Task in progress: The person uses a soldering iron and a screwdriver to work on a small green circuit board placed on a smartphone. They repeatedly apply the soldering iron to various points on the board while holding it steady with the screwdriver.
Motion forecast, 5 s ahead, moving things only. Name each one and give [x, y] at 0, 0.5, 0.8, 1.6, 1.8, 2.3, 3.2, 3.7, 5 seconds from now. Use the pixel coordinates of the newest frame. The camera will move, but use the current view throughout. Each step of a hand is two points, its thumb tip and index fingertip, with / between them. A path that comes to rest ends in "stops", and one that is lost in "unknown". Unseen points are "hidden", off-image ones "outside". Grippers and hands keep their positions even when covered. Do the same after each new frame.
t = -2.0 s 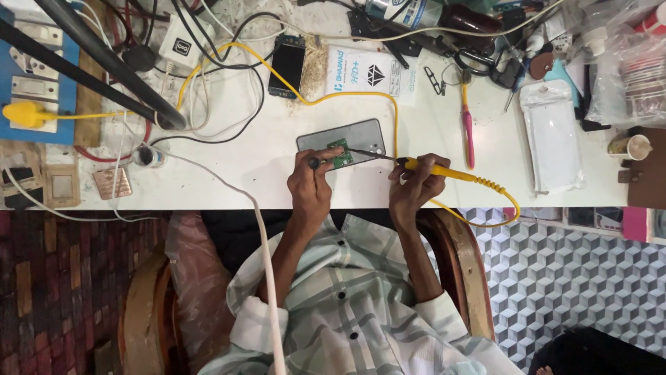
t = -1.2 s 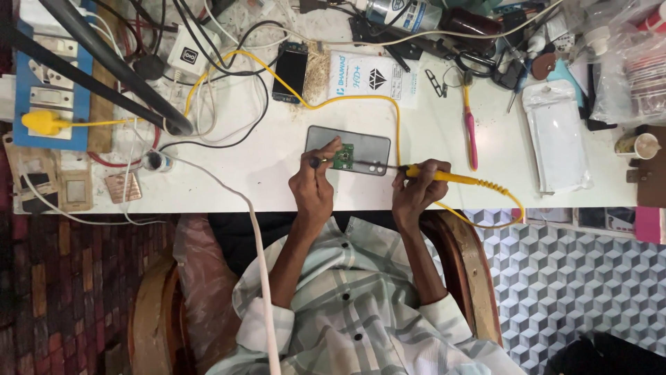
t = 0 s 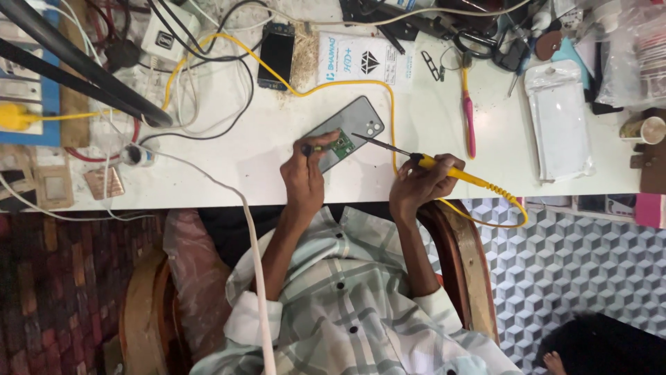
small black-capped screwdriver: [311, 149] [298, 135] [324, 131] [304, 154] [314, 142] hidden hidden hidden [303, 147]
left hand: [313, 146]/[324, 137] [305, 134]/[318, 130] [325, 130]/[340, 128] [306, 152]/[319, 149] [311, 140]/[326, 136] [349, 151]/[331, 131] [342, 158]/[320, 134] [341, 157]/[318, 125] [317, 152]/[300, 113]

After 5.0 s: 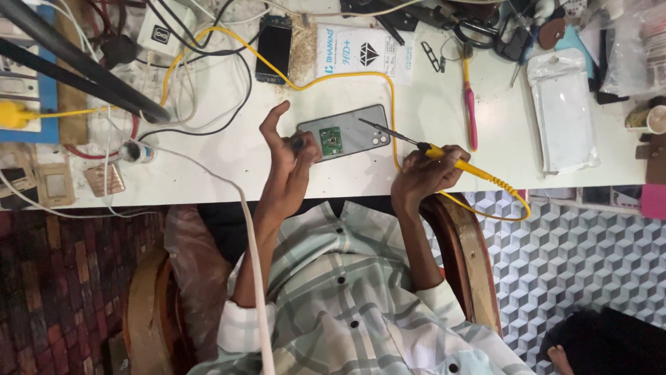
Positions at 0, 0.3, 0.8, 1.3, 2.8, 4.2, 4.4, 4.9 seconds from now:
yellow soldering iron: [443, 156] [435, 155] [428, 154] [425, 154] [417, 160] [418, 152] [416, 149] [413, 157]
small black-capped screwdriver: [296, 143] [279, 132] [278, 128] [284, 133] [286, 128] hidden [296, 116] [295, 105]
left hand: [309, 148]/[292, 109] [294, 131]/[298, 112] [287, 130]/[294, 109] [293, 132]/[300, 115] [294, 130]/[305, 119] [318, 150]/[306, 108] [312, 152]/[288, 119] [303, 108]/[303, 90]
right hand: [459, 155]/[444, 152] [454, 151]/[440, 152] [439, 148]/[426, 152] [437, 146]/[424, 151] [417, 148]/[412, 155] [410, 137]/[410, 143] [407, 136]/[407, 142] [400, 143]/[403, 144]

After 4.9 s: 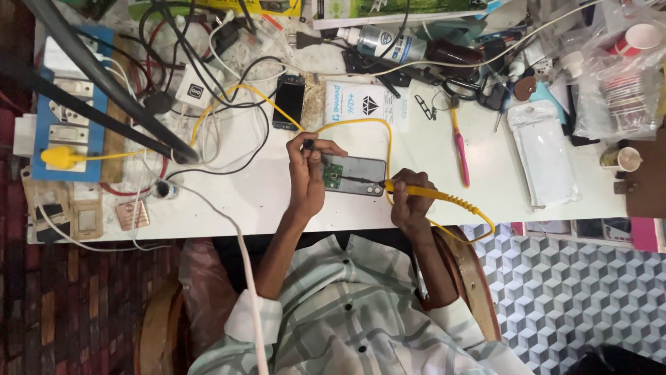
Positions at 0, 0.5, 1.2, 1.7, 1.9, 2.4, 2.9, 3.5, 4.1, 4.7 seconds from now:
yellow soldering iron: [410, 190] [412, 190] [424, 193] [425, 199] [426, 199] [421, 198] [419, 199] [412, 205] [433, 188] [422, 197]
small black-capped screwdriver: [310, 146] [310, 161] [317, 168] [312, 168] [313, 168] [312, 169] [312, 168] [320, 172] [315, 169] [311, 167]
left hand: [317, 148]/[317, 134] [315, 164]/[316, 149] [318, 167]/[318, 151] [318, 171]/[315, 155] [317, 170]/[315, 154] [318, 169]/[314, 154] [317, 168]/[313, 152] [321, 173]/[323, 157] [319, 170]/[319, 152] [316, 169]/[309, 152]
right hand: [398, 178]/[401, 179] [402, 182]/[405, 184] [435, 179]/[424, 187] [437, 192]/[426, 196] [438, 189]/[427, 193] [431, 188]/[420, 193] [427, 190]/[416, 196] [416, 195]/[410, 199] [444, 184]/[433, 182] [423, 191]/[420, 187]

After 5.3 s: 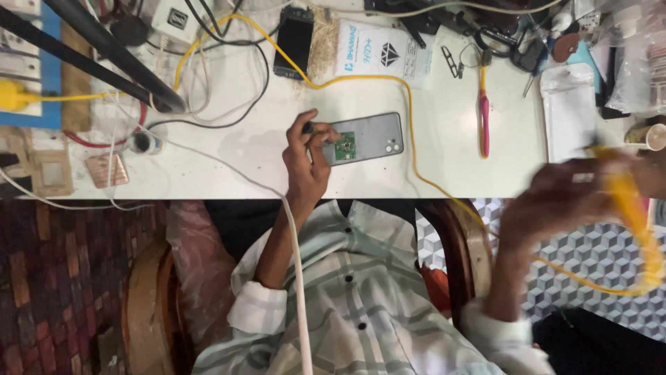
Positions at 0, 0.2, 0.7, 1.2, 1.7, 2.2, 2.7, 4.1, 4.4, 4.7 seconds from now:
yellow soldering iron: [618, 182] outside [424, 163] [434, 162] [433, 161] [430, 161] [429, 161] [428, 167] stops
right hand: [599, 166]/[609, 155] outside/[640, 158] [426, 162]/[413, 153] [442, 155]/[424, 155] [441, 153]/[422, 155] [440, 155]/[420, 156] [438, 154]/[419, 158] [440, 159]/[419, 159] [436, 161]/[418, 161] [434, 158]/[416, 162]

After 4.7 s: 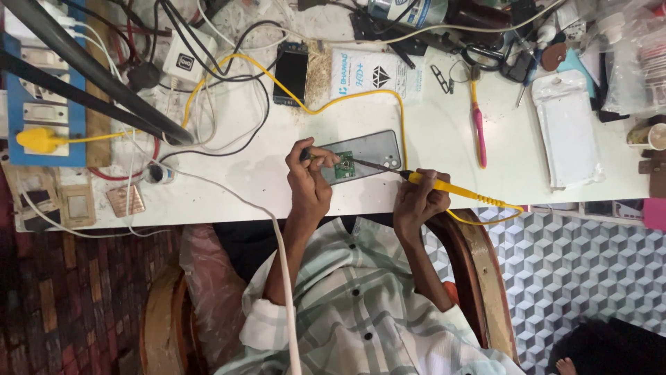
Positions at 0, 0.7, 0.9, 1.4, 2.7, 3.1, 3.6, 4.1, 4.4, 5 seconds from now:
yellow soldering iron: [427, 181] [422, 184] [417, 180] [400, 171] [402, 165] [406, 159] [402, 161] [394, 169] [411, 166] [424, 178]
small black-capped screwdriver: [309, 156] [310, 154] [312, 159] [310, 157] [306, 154] [303, 150] [292, 154] [300, 154] stops
left hand: [314, 160]/[311, 137] [315, 157]/[312, 138] [317, 158]/[313, 140] [317, 158]/[313, 140] [312, 159]/[308, 137] [310, 158]/[305, 135] [303, 166]/[294, 137] [310, 163]/[302, 138] stops
right hand: [435, 172]/[418, 176] [423, 173]/[414, 176] [408, 166]/[407, 169] [378, 154]/[387, 165] [377, 149]/[387, 159] [383, 147]/[388, 159] [378, 150]/[385, 154] [371, 155]/[381, 159] [396, 151]/[396, 160] [428, 168]/[415, 173]

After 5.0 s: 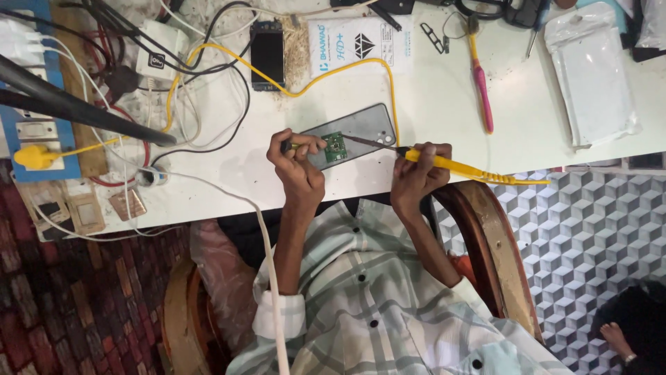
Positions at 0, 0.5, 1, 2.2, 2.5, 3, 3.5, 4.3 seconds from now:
right hand: [430, 148]/[418, 154] [421, 148]/[412, 155] [414, 147]/[409, 156] [422, 138]/[413, 147] [420, 144]/[413, 152] [422, 144]/[414, 153] [427, 142]/[418, 150] [419, 151]/[415, 158]

